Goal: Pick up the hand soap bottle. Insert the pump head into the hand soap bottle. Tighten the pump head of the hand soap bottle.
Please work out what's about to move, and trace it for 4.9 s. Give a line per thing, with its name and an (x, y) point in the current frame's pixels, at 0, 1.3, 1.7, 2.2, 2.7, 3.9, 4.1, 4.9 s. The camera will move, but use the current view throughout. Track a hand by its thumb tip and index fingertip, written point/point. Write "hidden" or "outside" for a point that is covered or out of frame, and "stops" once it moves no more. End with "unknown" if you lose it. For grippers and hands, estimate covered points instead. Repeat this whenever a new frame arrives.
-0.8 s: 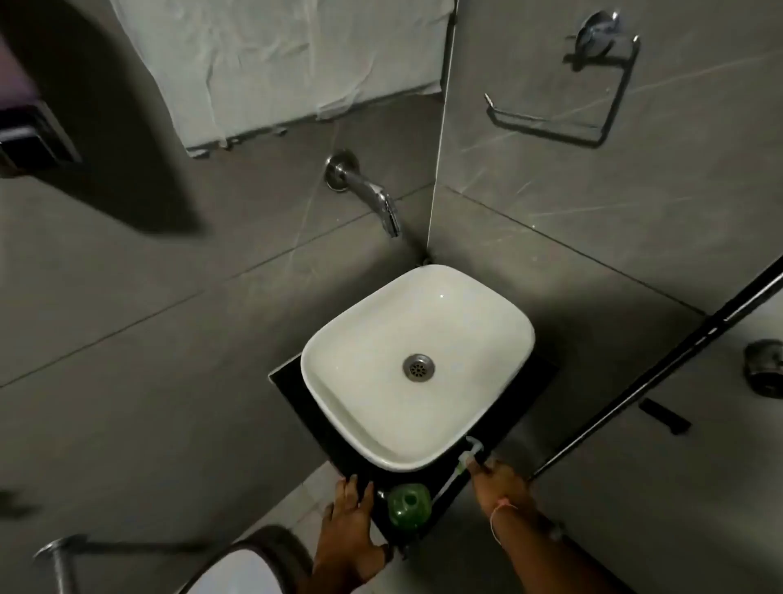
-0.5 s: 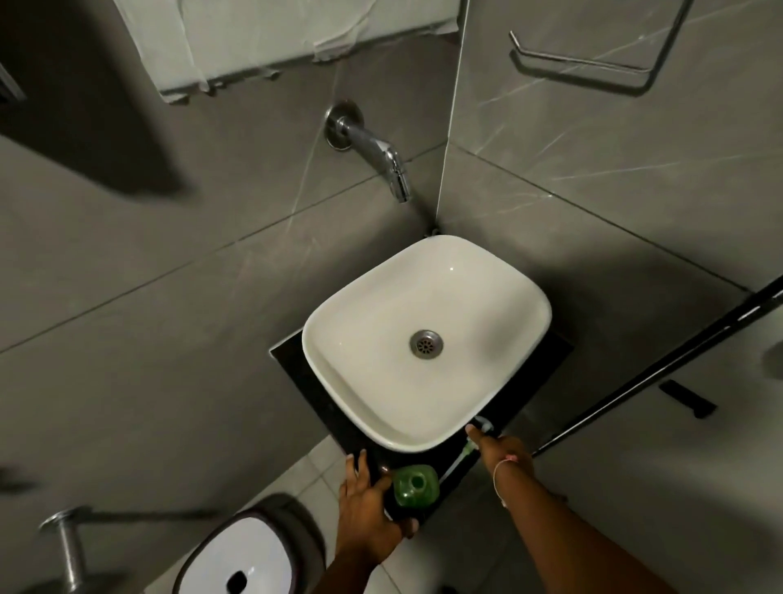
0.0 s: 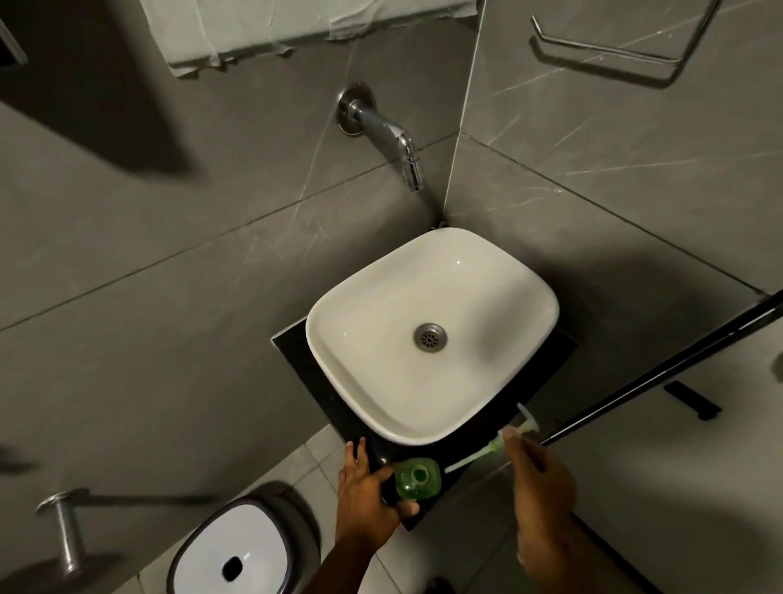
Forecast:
white soap pump head with tube: (509, 435) (422, 466) (425, 471) (419, 477) (414, 475) (418, 466) stops
right hand: (509, 430)/(504, 450) (396, 486)/(430, 484) (392, 485)/(430, 478) (395, 498)/(423, 465) (399, 496)/(420, 458) (400, 489)/(426, 483) (407, 484)/(424, 479) (404, 491)/(421, 457)

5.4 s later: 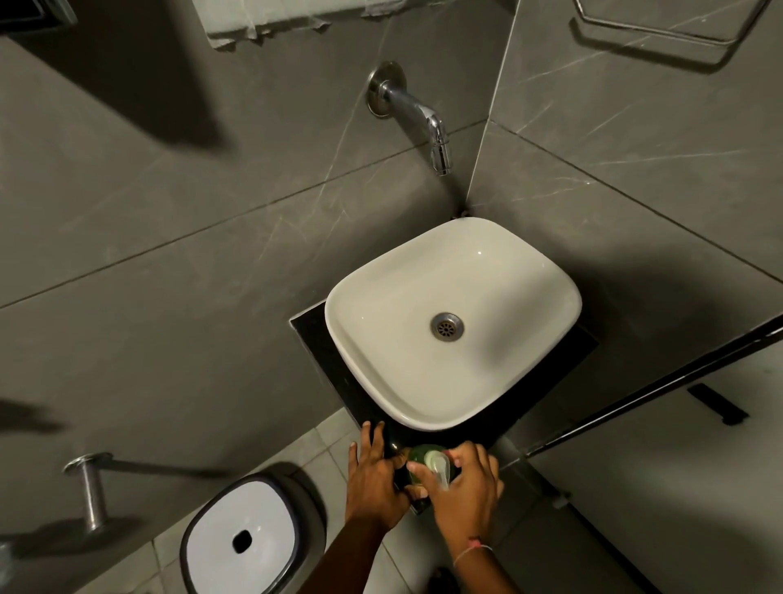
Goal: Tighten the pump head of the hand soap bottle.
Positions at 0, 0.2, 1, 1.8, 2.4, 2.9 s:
right hand: (407, 467)/(440, 463) (410, 476)/(439, 446) (410, 467)/(443, 463) (408, 469)/(439, 460) (410, 472)/(446, 465) (422, 483)/(433, 440)

